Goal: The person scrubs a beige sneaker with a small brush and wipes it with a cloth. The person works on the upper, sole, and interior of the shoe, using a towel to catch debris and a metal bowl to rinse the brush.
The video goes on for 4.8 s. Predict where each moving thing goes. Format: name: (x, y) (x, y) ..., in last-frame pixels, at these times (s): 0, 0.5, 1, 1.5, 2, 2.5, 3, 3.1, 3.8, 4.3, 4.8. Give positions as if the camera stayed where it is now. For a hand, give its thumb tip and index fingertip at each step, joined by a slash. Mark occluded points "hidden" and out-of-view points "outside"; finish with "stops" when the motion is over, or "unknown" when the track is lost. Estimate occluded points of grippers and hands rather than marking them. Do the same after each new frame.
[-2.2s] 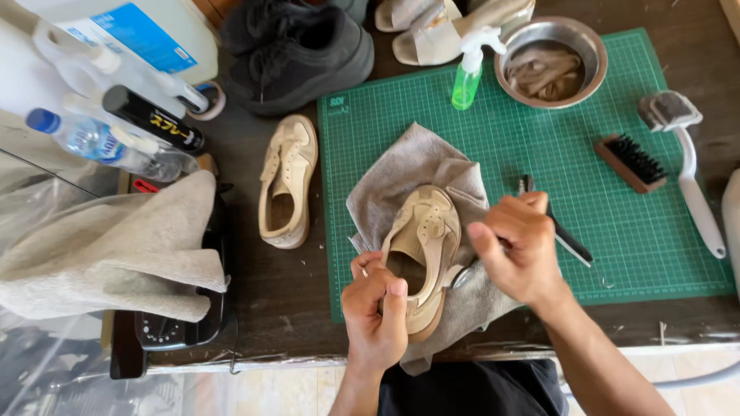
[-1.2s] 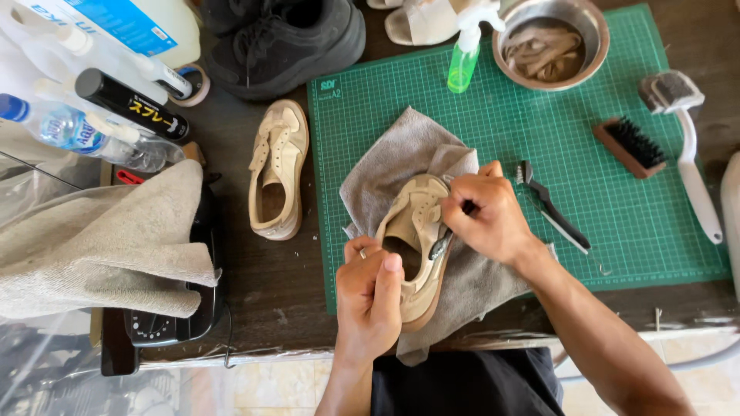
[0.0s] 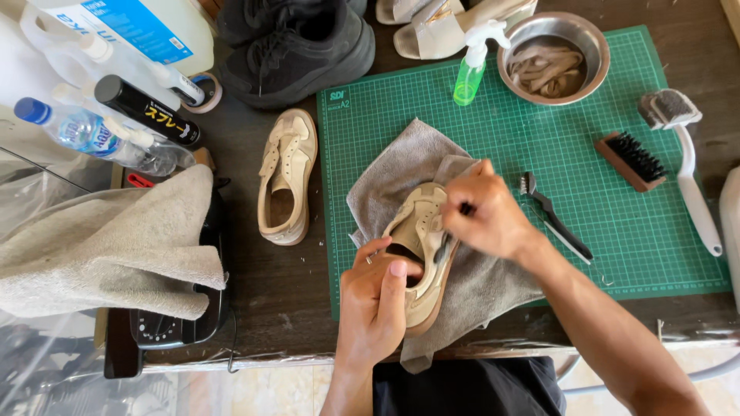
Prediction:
small black-handled brush with oval head: (449, 236) (444, 241) (440, 231) (437, 223) (454, 229) (448, 256) (449, 269) (453, 258) (451, 265) (452, 259) (448, 265)
right hand: (454, 208)/(472, 228) (444, 208)/(463, 228) (431, 205)/(456, 211) (431, 195)/(446, 213) (453, 201)/(478, 217) (445, 222)/(472, 240) (437, 230)/(465, 249) (450, 222)/(477, 239) (451, 228)/(469, 247) (451, 225)/(471, 245) (443, 226)/(473, 241)

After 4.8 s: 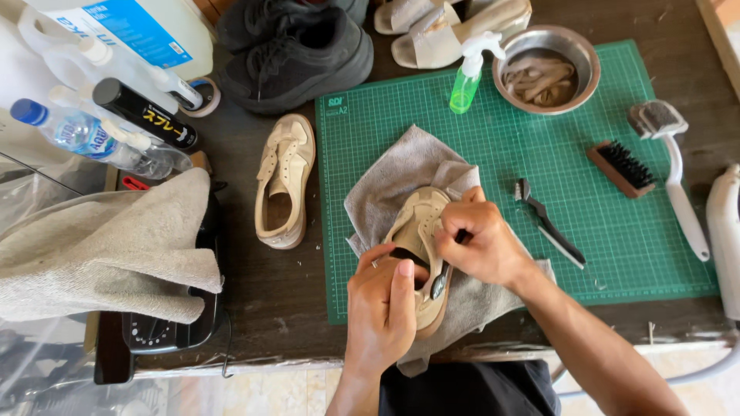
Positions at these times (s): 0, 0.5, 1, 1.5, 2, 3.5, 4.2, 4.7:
small black-handled brush with oval head: (445, 269) (448, 265) (453, 266) (455, 265) (452, 271) (455, 255) (454, 261) (454, 268)
right hand: (441, 231)/(470, 246) (445, 233)/(465, 251) (451, 228)/(476, 245) (458, 233)/(473, 251) (456, 241)/(464, 259) (456, 227)/(476, 244) (451, 229)/(470, 246) (450, 232)/(468, 256)

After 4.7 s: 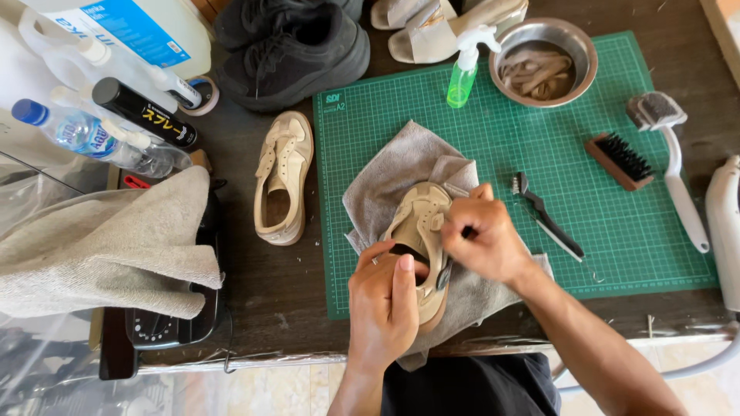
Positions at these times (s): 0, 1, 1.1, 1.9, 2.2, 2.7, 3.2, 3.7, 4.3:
beige sneaker: (419, 252) (418, 258) (418, 258) (380, 255) (398, 257) stops
small black-handled brush with oval head: (450, 263) (453, 257) (446, 277) (501, 254) (502, 291) (558, 302) (473, 343) (522, 375) (543, 364)
left hand: (405, 259)/(427, 285) (403, 263)/(425, 290) (406, 264)/(425, 291) (344, 285)/(382, 287) (390, 276)/(407, 295) (379, 271)/(399, 297) (387, 270)/(406, 298) (388, 267)/(399, 304) (384, 267)/(404, 297)
right hand: (445, 228)/(463, 252) (456, 223)/(474, 244) (446, 236)/(469, 257) (489, 262)/(500, 267) (466, 268)/(459, 264) (507, 276)/(500, 276) (454, 308)/(458, 296) (506, 336)/(489, 332) (524, 326)/(523, 332)

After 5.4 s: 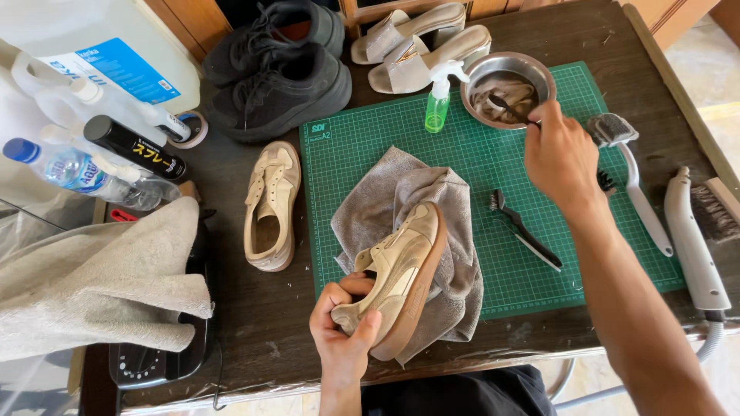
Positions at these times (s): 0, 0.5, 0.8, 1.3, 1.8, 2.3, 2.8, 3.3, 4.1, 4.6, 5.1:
beige sneaker: (397, 281) (388, 278) (406, 280) (414, 240) (412, 245) (400, 258) (413, 258) stops
small black-handled brush with oval head: (518, 114) (538, 77) (549, 88) (540, 102) (541, 102) (526, 129) (458, 275) (456, 272) (456, 282) (467, 268) (447, 285)
left hand: (375, 309)/(352, 318) (365, 309)/(353, 296) (402, 328)/(391, 328) (436, 308)/(441, 304) (432, 311)/(406, 315) (375, 297)/(356, 313) (399, 297)/(378, 322) stops
right hand: (534, 126)/(538, 119) (548, 83)/(554, 79) (558, 94)/(561, 90) (548, 107)/(549, 105) (548, 112)/(548, 104) (543, 130)/(538, 135) (476, 244)/(484, 266) (476, 244)/(484, 266) (475, 251)/(484, 275) (491, 244)/(500, 270) (462, 254)/(471, 278)

